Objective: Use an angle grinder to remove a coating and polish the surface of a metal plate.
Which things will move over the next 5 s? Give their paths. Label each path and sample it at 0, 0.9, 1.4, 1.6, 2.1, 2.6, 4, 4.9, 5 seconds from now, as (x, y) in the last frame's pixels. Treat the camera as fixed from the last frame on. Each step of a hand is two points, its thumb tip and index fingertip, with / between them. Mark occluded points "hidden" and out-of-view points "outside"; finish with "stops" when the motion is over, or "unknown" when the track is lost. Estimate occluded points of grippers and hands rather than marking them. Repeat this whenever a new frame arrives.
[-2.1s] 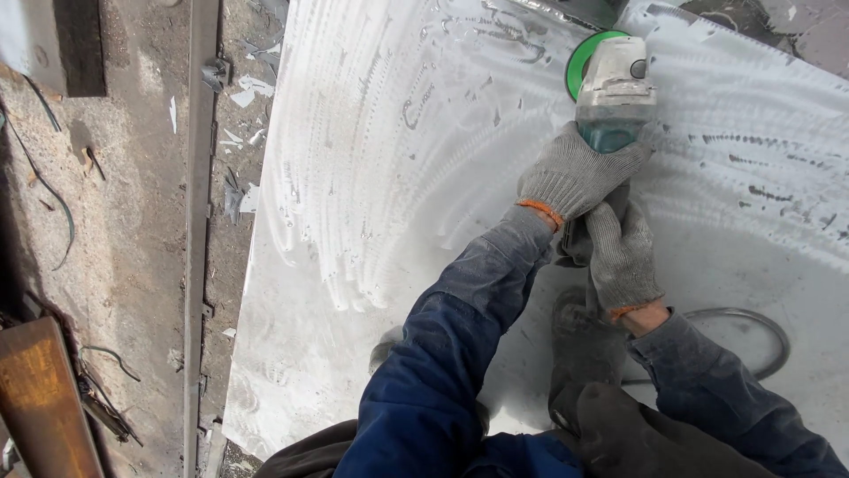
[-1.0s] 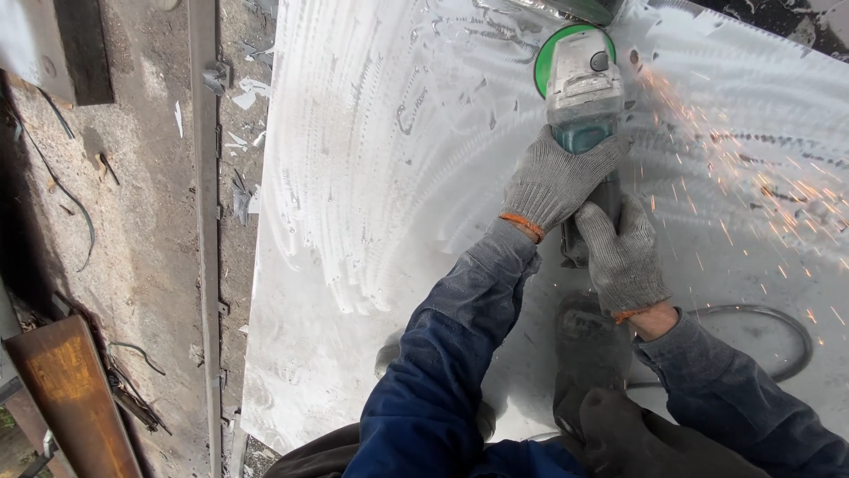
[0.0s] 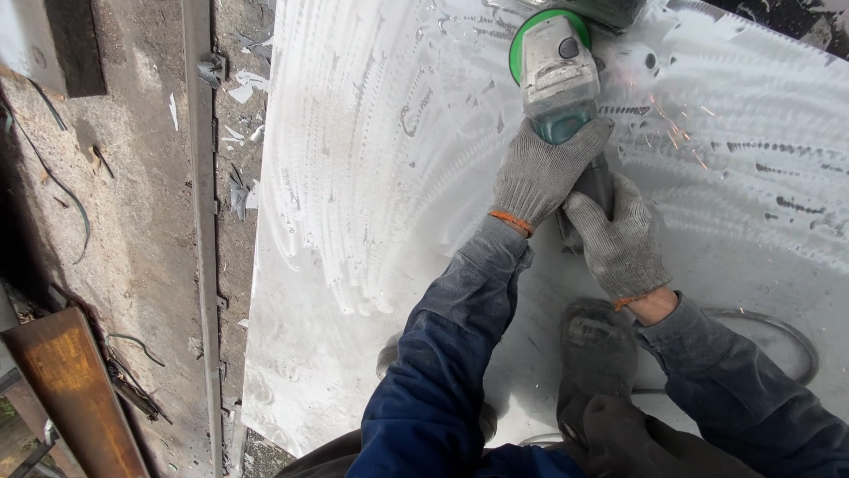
angle grinder with green disc: (562, 117) (541, 103) (567, 124) (497, 78) (600, 138) (497, 160) (540, 200) (471, 244) (432, 288)
left hand: (608, 139)/(571, 116) (584, 111)/(552, 110) (607, 140)/(569, 126) (530, 80)/(509, 81) (634, 168)/(588, 145) (526, 162)/(512, 161) (569, 220)/(569, 209) (488, 258)/(499, 245) (439, 285)/(453, 274)
right hand: (573, 201)/(584, 198) (554, 186)/(562, 183) (576, 202)/(582, 204) (529, 152)/(543, 163) (586, 224)/(576, 214) (518, 237)/(539, 238) (557, 288)/(595, 252) (510, 310)/(541, 267) (474, 331)/(489, 287)

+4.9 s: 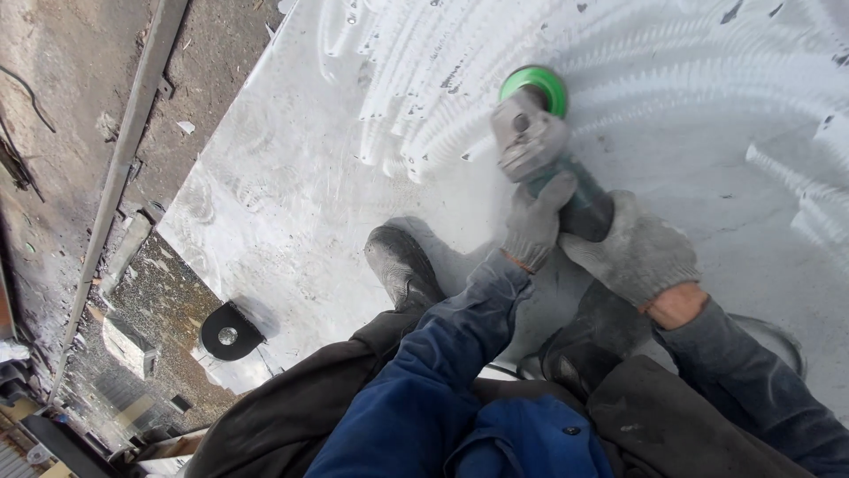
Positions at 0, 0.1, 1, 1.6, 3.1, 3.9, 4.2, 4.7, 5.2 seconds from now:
angle grinder with green disc: (547, 159) (473, 195) (478, 183) (538, 144) (548, 136) (507, 147) (581, 98) (476, 158) (705, 4)
left hand: (566, 180)/(571, 173) (480, 195)/(491, 190) (487, 185)/(495, 181) (553, 162)/(563, 160) (554, 155)/(569, 153) (516, 164)/(528, 164) (602, 111)/(599, 118) (477, 167)/(491, 168) (729, 6)/(684, 27)
right hand: (564, 244)/(609, 212) (512, 254)/(542, 214) (524, 244)/(553, 198) (548, 229)/(595, 190) (559, 229)/(609, 185) (550, 218)/(592, 173) (586, 197)/(634, 161) (531, 226)/(563, 182) (664, 124)/(731, 89)

